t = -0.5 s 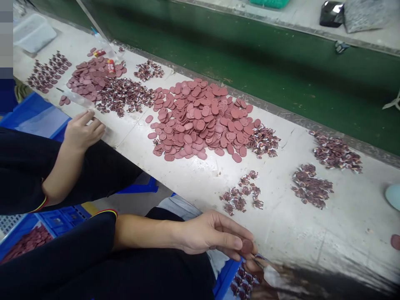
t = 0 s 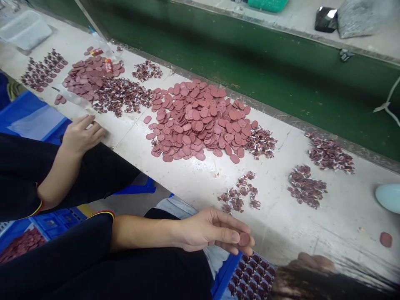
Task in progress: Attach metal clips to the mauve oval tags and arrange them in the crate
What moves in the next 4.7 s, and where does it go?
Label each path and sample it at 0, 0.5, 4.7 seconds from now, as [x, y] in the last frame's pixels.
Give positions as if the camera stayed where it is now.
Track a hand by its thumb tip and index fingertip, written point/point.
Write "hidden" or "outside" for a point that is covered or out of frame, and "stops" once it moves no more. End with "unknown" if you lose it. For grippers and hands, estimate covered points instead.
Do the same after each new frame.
mauve oval tag: [244, 239] [229, 217] hidden
left hand: [241, 240]/[248, 233] [229, 216]/[234, 211] [220, 171]/[218, 165]

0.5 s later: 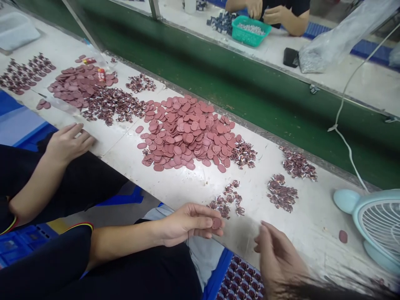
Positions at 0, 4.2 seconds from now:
left hand: [216, 223]/[221, 218] [209, 180]/[207, 174]

